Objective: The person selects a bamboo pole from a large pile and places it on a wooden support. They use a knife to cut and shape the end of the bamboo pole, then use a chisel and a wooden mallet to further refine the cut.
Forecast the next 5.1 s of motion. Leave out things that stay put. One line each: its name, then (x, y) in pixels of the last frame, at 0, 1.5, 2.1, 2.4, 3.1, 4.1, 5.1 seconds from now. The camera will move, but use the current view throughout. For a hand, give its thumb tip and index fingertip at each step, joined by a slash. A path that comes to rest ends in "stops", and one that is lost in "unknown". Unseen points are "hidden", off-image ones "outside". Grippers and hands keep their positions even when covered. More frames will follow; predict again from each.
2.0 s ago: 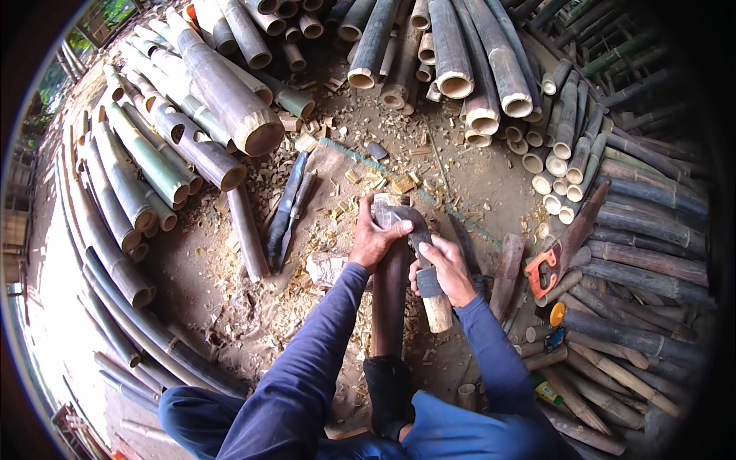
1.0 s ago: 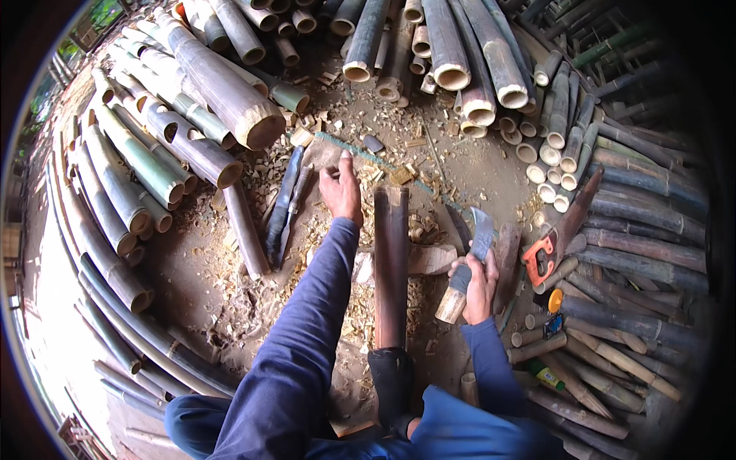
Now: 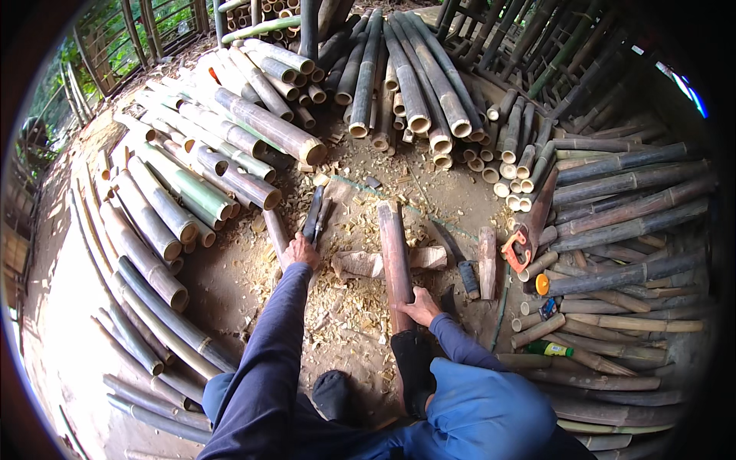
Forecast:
long straight dark-bladed knife: (312, 221) hidden hidden hidden (421, 266) hidden (462, 266)
long dark gray bamboo pole: (173, 313) (180, 331) (81, 293) (152, 270) (310, 190) (501, 250) (233, 272)
left hand: (308, 248)/(300, 241) (211, 336)/(177, 341) (118, 286)/(106, 276) (162, 281)/(158, 261) (339, 257)/(308, 235) (502, 251)/(502, 221) (250, 262)/(235, 273)
right hand: (391, 306)/(411, 295) (418, 312)/(423, 276) (421, 305)/(421, 275) (420, 308)/(419, 277) (414, 285)/(413, 282) (417, 290)/(413, 269) (468, 278)/(464, 288)

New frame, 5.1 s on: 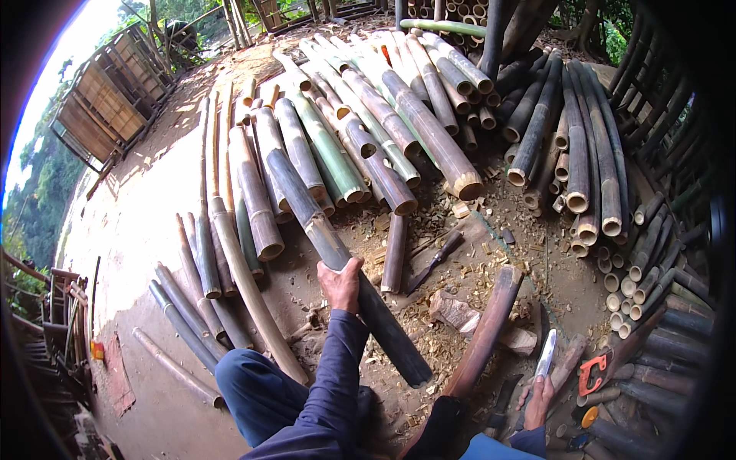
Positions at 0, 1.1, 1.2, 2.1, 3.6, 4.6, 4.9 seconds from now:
long straight dark-bladed knife: (544, 362) (476, 267) (482, 271) (457, 262) (468, 304) stops
long dark gray bamboo pole: (339, 262) (322, 240) stops
wooden club mallet: (567, 362) (558, 364) (570, 367) (657, 410) (555, 346) (558, 247) (499, 299)
left hand: (359, 257)/(339, 258) (460, 276)/(449, 270) (467, 278)/(451, 272) (452, 283)/(439, 293) (458, 304)/(445, 294) (455, 311)/(435, 294) (458, 311)/(442, 295)
right hand: (541, 376)/(532, 382) (549, 379)/(549, 378) (556, 392)/(552, 386) (636, 446)/(620, 455) (548, 388)/(558, 350) (569, 304)/(580, 270) (509, 342)/(524, 315)

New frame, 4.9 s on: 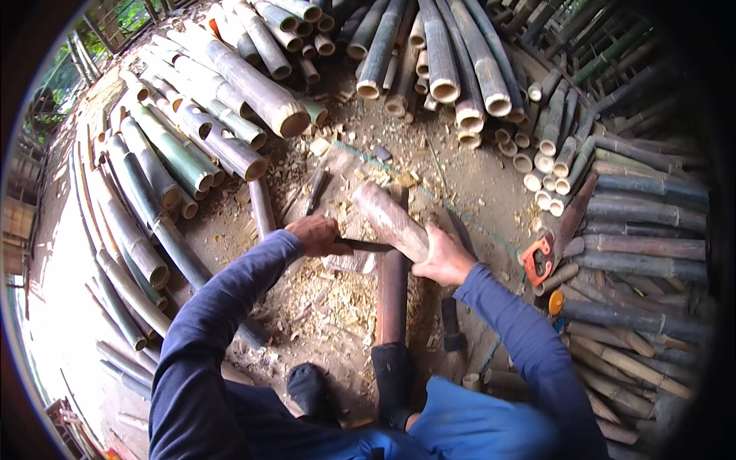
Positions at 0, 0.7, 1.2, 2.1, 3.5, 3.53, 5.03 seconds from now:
long straight dark-bladed knife: (357, 244) (364, 236) (353, 294) (355, 290) (354, 285) (353, 287) (362, 241)
wooden club mallet: (393, 223) (517, 218) (471, 253) (380, 369) (405, 298) (400, 299) (473, 212)
left hand: (351, 252)/(331, 242) (343, 237)/(330, 226) (331, 304)/(323, 286) (332, 293)/(322, 288) (324, 289)/(323, 283) (322, 290)/(322, 284) (350, 254)/(329, 252)
right hand: (421, 265)/(427, 231) (524, 262)/(495, 232) (478, 289)/(472, 274) (435, 365)/(408, 330) (442, 275)/(434, 265) (440, 283)/(430, 272) (477, 274)/(475, 236)

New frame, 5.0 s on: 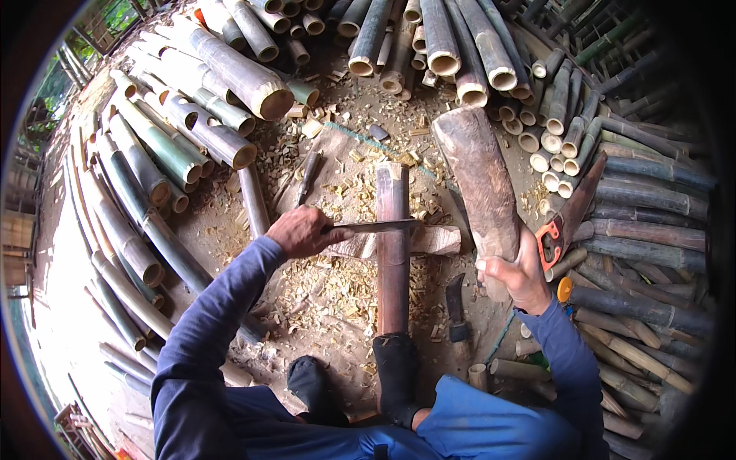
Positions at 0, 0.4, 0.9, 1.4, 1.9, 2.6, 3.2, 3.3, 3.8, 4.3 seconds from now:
long straight dark-bladed knife: (362, 227) (364, 227) (365, 229) (368, 230) (352, 235) (360, 279) (363, 274) (364, 274) (357, 268) (360, 267)
wooden club mallet: (483, 195) (476, 195) (430, 156) (415, 171) (380, 220) (442, 213) (438, 220) (438, 220) (412, 285) (407, 305)
left hand: (349, 241)/(328, 239) (349, 236)/(328, 230) (351, 239)/(328, 233) (352, 242)/(327, 234) (352, 245)/(323, 243) (338, 282)/(328, 273) (347, 284)/(336, 269) (344, 282)/(333, 270) (323, 271)/(323, 267) (326, 267)/(324, 261)
right hand: (487, 264)/(485, 221) (479, 262)/(485, 221) (442, 230)/(455, 190) (425, 238)/(438, 209) (416, 264)/(424, 223) (448, 263)/(447, 225) (445, 275)/(447, 231) (444, 275)/(447, 234) (454, 279)/(437, 255) (445, 282)/(432, 267)

